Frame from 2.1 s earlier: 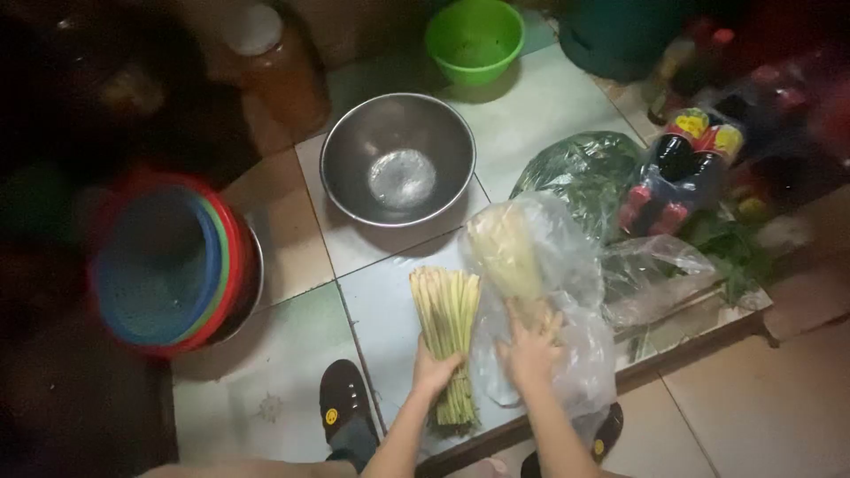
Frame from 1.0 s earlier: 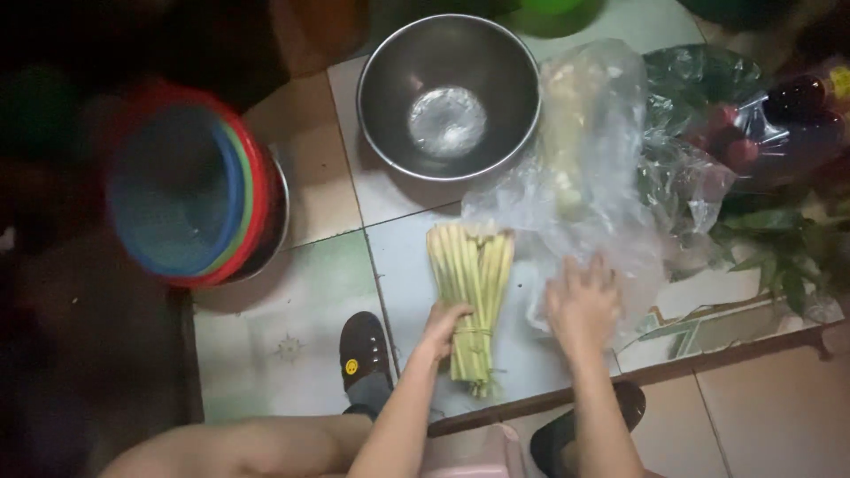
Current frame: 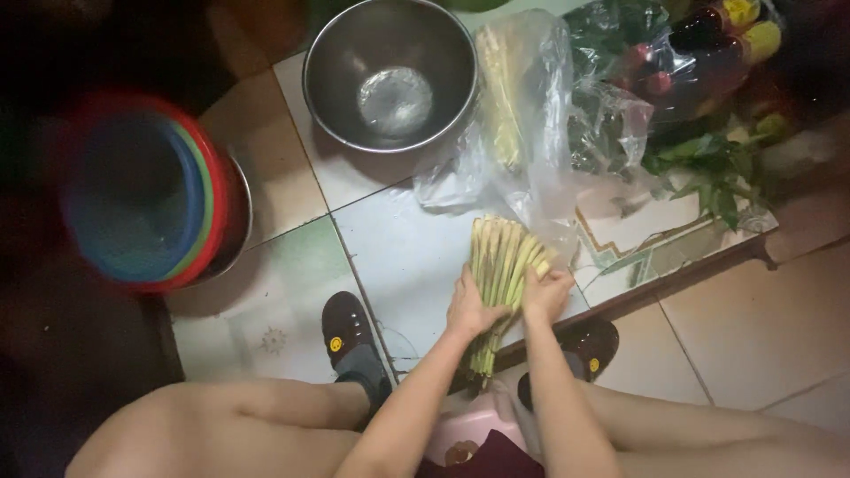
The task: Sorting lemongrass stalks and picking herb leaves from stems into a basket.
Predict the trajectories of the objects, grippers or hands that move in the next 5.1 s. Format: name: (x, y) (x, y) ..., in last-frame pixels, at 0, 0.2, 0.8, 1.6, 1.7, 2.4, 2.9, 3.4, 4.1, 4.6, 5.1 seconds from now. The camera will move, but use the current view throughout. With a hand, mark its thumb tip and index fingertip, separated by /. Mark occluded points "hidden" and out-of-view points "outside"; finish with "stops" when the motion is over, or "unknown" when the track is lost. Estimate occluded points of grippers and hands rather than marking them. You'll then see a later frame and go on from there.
tied lemongrass bundle: (502, 285) (492, 288) (529, 237) (496, 272) (494, 273) (491, 268) (493, 267) (496, 268) (487, 270) stops
handful of lemongrass stalks: hidden hidden hidden (560, 330) (527, 335) (528, 307) (602, 282) (554, 295) (529, 295) (586, 253) (484, 202)
left hand: (507, 311)/(462, 262) (488, 304)/(466, 275) (501, 273)/(491, 233) (491, 292)/(460, 265) (491, 293)/(460, 264) (492, 295)/(461, 267) (493, 289)/(459, 262) (496, 291)/(458, 260) (497, 297)/(458, 263) (497, 293)/(460, 259) (496, 253)/(493, 246)
right hand: (529, 267)/(555, 274) (518, 272)/(536, 269) (553, 257)/(567, 244) (585, 260)/(588, 265) (531, 272)/(539, 276) (520, 256)/(539, 264) (632, 236)/(640, 233) (560, 254)/(582, 252) (520, 241)/(539, 232) (595, 207)/(608, 205) (529, 186)/(537, 168)

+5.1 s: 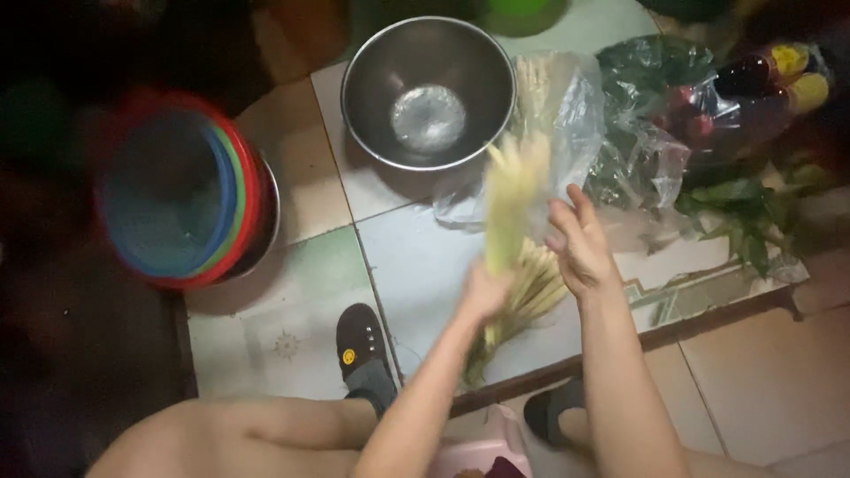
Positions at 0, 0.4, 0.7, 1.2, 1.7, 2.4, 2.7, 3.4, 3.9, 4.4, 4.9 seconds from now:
tied lemongrass bundle: (518, 300) (518, 300) (518, 300) (504, 293) (505, 286) (504, 284) (501, 285) (501, 287) (502, 285) (499, 282) (502, 289)
handful of lemongrass stalks: (509, 219) (425, 154) (427, 131) stops
handful of lemongrass stalks: hidden hidden hidden (590, 319) (575, 304) (567, 306) (520, 319) (522, 319) (578, 279) (464, 133) (453, 106)
left hand: (518, 272)/(514, 264) (439, 183)/(415, 158) (455, 208)/(407, 185) (495, 318)/(469, 268) (493, 317)/(471, 267) (493, 314)/(469, 266) (495, 319)/(471, 266) (494, 320)/(471, 267) (493, 320)/(471, 268) (497, 319)/(473, 267) (496, 313)/(474, 265)
right hand: (558, 208)/(567, 190) (553, 283)/(551, 284) (524, 300)/(534, 307) (601, 280)/(598, 283) (582, 281)/(595, 278) (569, 285)/(585, 284) (515, 290)/(527, 293) (515, 291)/(521, 286) (566, 263)/(583, 255) (532, 103)/(538, 103) (519, 288)/(518, 288)

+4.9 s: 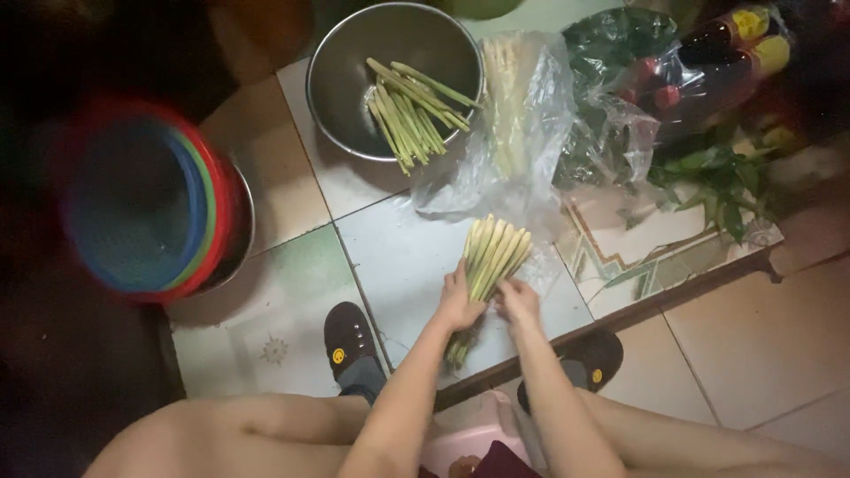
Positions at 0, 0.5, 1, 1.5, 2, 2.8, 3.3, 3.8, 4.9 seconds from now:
tied lemongrass bundle: (483, 281) (483, 302) (503, 299) (534, 294) (531, 305) (534, 306) (514, 308) (512, 294) (521, 290)
handful of lemongrass stalks: hidden hidden (564, 265) (592, 276) (602, 285) (629, 275) (800, 281) (577, 302) (660, 284)
left hand: (481, 305)/(456, 259) (484, 304)/(490, 298) (506, 315)/(514, 303) (533, 319)/(546, 292) (533, 341)/(551, 302) (525, 347)/(536, 302) (502, 351)/(527, 318) (515, 331)/(529, 288) (524, 334)/(531, 293)
right hand: (501, 279)/(500, 279) (508, 272)/(502, 273) (549, 271)/(548, 271) (584, 266)/(577, 269) (581, 267)/(576, 271) (620, 247)/(619, 234) (813, 241)/(782, 241) (552, 276)/(559, 260) (632, 272)/(644, 255)

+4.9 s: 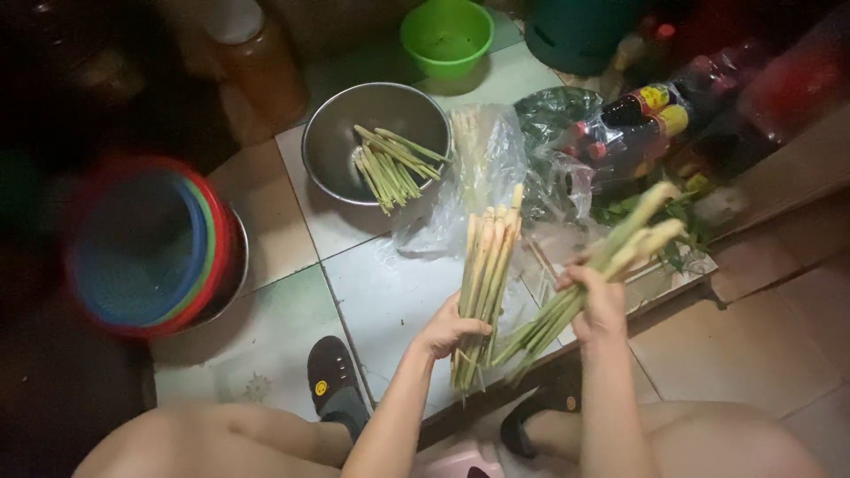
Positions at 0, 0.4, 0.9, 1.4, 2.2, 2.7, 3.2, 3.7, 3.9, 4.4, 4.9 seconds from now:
tied lemongrass bundle: (483, 292) (489, 277) (424, 278) (400, 276) (484, 286) (483, 285) (484, 289) (487, 287) (488, 284) (495, 282) (497, 287)
handful of lemongrass stalks: (594, 279) (534, 297) (578, 268) (446, 167) hidden hidden hidden hidden hidden hidden hidden
handful of lemongrass stalks: hidden hidden hidden hidden hidden (562, 265) (629, 263) (533, 290) (541, 276) (550, 281) (548, 283)
left hand: (487, 329)/(492, 295) (485, 321)/(486, 274) (442, 303)/(438, 280) (422, 292)/(414, 275) (490, 306)/(504, 281) (491, 301)/(500, 278) (485, 312)/(500, 283) (496, 309)/(502, 274) (497, 308)/(502, 279) (502, 317)/(512, 292) (509, 320)/(514, 295)
right hand: (571, 270)/(580, 257) (521, 282)/(517, 264) (559, 258)/(559, 253) (424, 151)/(451, 141) (507, 270)/(506, 260) (553, 258)/(550, 259) (616, 240)/(610, 244) (502, 277)/(506, 261) (516, 271)/(517, 260) (534, 265)/(534, 253) (530, 263)/(533, 261)

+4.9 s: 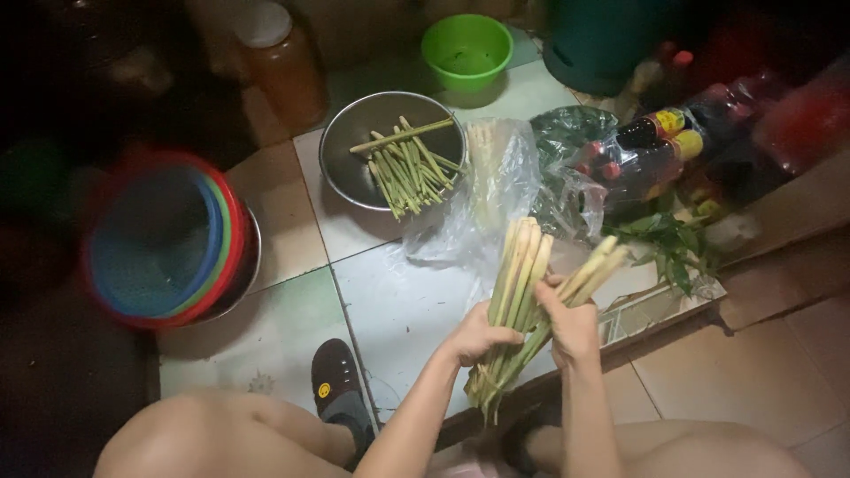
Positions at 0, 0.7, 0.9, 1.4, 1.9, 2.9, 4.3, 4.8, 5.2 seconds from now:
tied lemongrass bundle: (509, 305) (508, 307) (495, 304) (514, 316) (483, 316) (438, 284) (448, 318) (447, 296) (438, 291)
handful of lemongrass stalks: (560, 305) (551, 317) (560, 313) (566, 307) (632, 269) (400, 178) stops
left hand: (519, 339)/(525, 315) (519, 340)/(524, 328) (518, 328)/(527, 307) (534, 351)/(541, 305) (499, 340)/(505, 323) (443, 280)/(455, 283) (464, 311)/(462, 311) (459, 288)/(465, 286) (450, 289)/(457, 286)
right hand: (544, 284)/(546, 282) (538, 295)/(542, 281) (553, 292)/(555, 281) (567, 285)/(564, 275) (591, 270)/(586, 277) (482, 266)/(481, 264) (441, 252)/(443, 235) (464, 298)/(464, 281) (456, 327)/(466, 305)

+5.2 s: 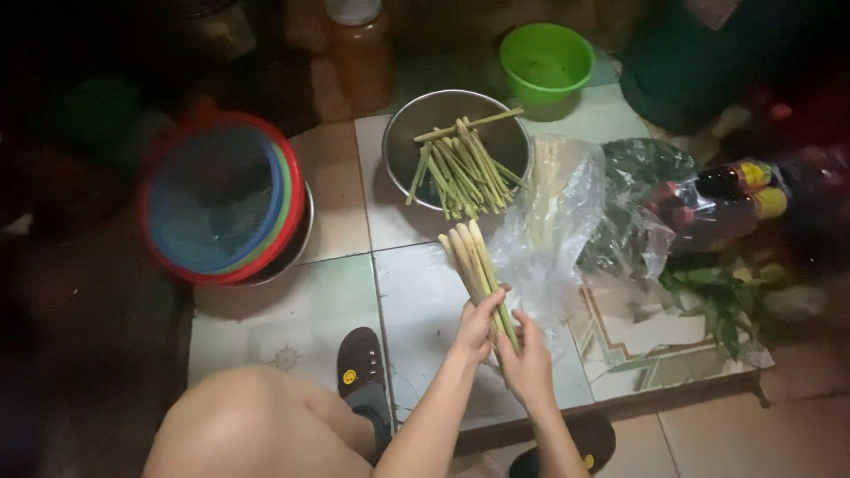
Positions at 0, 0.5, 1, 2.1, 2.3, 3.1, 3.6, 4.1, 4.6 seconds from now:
tied lemongrass bundle: (486, 292) (467, 283) (490, 306) (592, 351) (612, 357) (602, 378) hidden hidden hidden
clear plastic bag of lemongrass: (547, 223) (547, 223) (547, 223) (547, 223) (554, 242) (635, 301) (583, 302) (647, 318) (618, 283)
left hand: (499, 293)/(504, 291) (480, 276)/(486, 283) (504, 300)/(512, 303) (511, 289)/(466, 274) (509, 264)/(476, 251) (645, 229)/(640, 202) (625, 313)/(625, 265) (614, 340)/(631, 239) (648, 324)/(654, 302)
right hand: (501, 333)/(514, 313) (583, 394)/(597, 379) (520, 347)/(522, 344) (569, 370)/(572, 370) (591, 379)/(593, 375) (594, 434)/(608, 415) (596, 309)/(594, 311) (666, 391)/(740, 378) (657, 457)/(745, 380)

